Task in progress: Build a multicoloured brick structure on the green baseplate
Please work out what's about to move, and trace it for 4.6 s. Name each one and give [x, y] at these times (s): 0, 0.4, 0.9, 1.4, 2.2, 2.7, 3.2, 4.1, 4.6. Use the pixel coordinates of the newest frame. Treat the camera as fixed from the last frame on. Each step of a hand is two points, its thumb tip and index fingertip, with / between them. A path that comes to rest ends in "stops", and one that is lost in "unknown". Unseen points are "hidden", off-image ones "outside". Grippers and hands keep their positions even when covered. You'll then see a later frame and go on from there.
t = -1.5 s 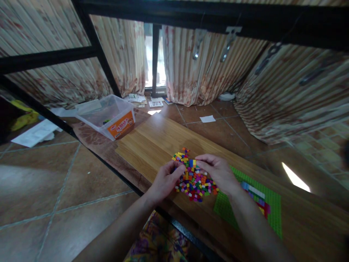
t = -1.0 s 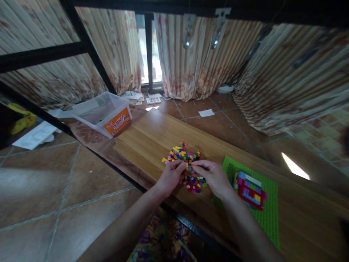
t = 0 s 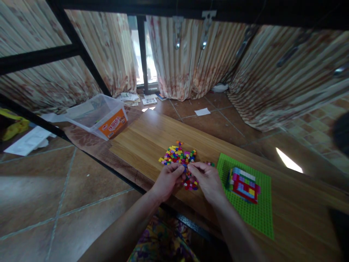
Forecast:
small dark blue brick: [187, 169] [187, 171] [248, 203] [260, 194] stops
small dark blue brick: hidden hidden hidden hidden hidden hidden [228, 214] [233, 195] [236, 180]
left hand: [187, 166]/[183, 174] [190, 170]/[187, 176] [229, 202]/[224, 210] [232, 204]/[225, 207] [228, 200]/[221, 205] [227, 194]/[223, 198] [234, 202]/[236, 204] [241, 203]/[236, 195] [236, 186]/[239, 178]
right hand: [188, 164]/[186, 166] [191, 173]/[187, 166] [250, 210]/[244, 200] [262, 197]/[254, 189] [260, 192]/[255, 192] [273, 196]/[265, 198] [225, 218]/[222, 205] [236, 205]/[232, 199] [270, 215]/[264, 209]

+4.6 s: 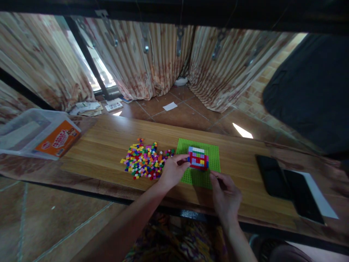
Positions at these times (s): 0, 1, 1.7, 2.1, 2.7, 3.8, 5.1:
small yellow brick: hidden hidden hidden hidden hidden [152, 150] [210, 173]
left hand: [190, 163]/[192, 157] [188, 159]/[189, 156] [190, 159]/[190, 158] [177, 152]/[179, 156] [116, 160]/[119, 156] [122, 161]/[127, 155] [121, 159]/[125, 154]
right hand: [213, 177]/[211, 174] [218, 170]/[216, 169] [205, 162]/[206, 161] [215, 166]/[213, 168] [160, 183]/[160, 179] [152, 148]/[153, 147] [211, 173]/[211, 174]

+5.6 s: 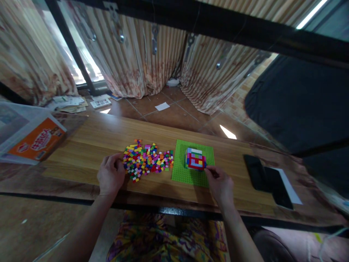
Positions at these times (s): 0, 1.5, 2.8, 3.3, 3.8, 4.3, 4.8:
small yellow brick: [204, 169] [189, 174] [181, 173] [204, 168] [201, 166] [212, 166] [200, 171]
right hand: [206, 169]/[206, 169] [191, 179]/[188, 176] [183, 175]/[181, 174] [207, 173]/[205, 172] [204, 168]/[200, 166] [214, 168]/[212, 165] [201, 175]/[197, 172]

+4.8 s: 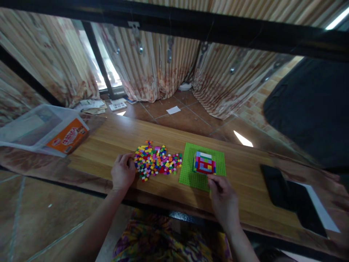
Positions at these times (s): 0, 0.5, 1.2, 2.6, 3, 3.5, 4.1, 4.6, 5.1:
small yellow brick: [208, 176] [180, 166] [181, 172] [205, 219] [216, 208] [212, 173] [213, 172] [213, 171] [213, 174]
left hand: [130, 159]/[133, 156] [130, 160]/[134, 157] [128, 161]/[129, 156] [167, 182]/[170, 185] [169, 177]/[172, 177] [208, 186]/[212, 174] [211, 187]/[213, 173] [209, 186]/[212, 172] [184, 191]/[186, 181]
right hand: [209, 181]/[206, 177] [183, 167]/[177, 165] [183, 174]/[182, 174] [205, 225]/[204, 219] [220, 212]/[216, 207] [215, 175]/[213, 173] [216, 171]/[215, 171] [213, 170]/[213, 169] [224, 172]/[219, 173]

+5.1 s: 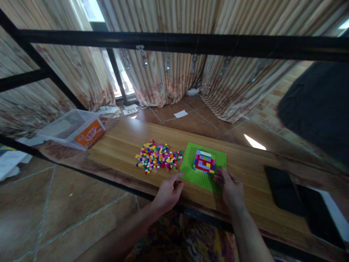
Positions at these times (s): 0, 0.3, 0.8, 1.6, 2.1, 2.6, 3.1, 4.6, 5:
small light blue brick: hidden hidden hidden [187, 173] [209, 168] [208, 168] hidden [208, 171] [208, 171]
left hand: [182, 184]/[185, 176] [163, 176]/[166, 172] [173, 172]/[176, 167] [188, 174]/[186, 173] [206, 169]/[211, 170] [207, 170]/[212, 172] [209, 172]/[210, 173] [166, 161]/[168, 161] [166, 162]/[169, 161]
right hand: [222, 169]/[219, 172] [220, 171]/[216, 174] [217, 173]/[215, 176] stops

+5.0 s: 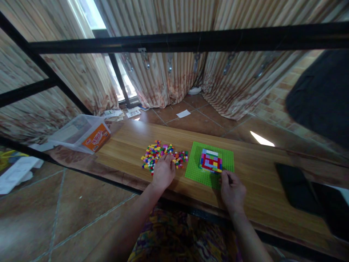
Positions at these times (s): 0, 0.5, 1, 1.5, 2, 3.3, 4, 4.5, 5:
left hand: [172, 163]/[175, 161] [166, 158]/[171, 156] [169, 158]/[171, 158] [170, 159]/[172, 159] [169, 158]/[172, 157] [208, 167]/[211, 168] [211, 169]/[213, 171] [211, 170]/[212, 171] [182, 162]/[187, 159]

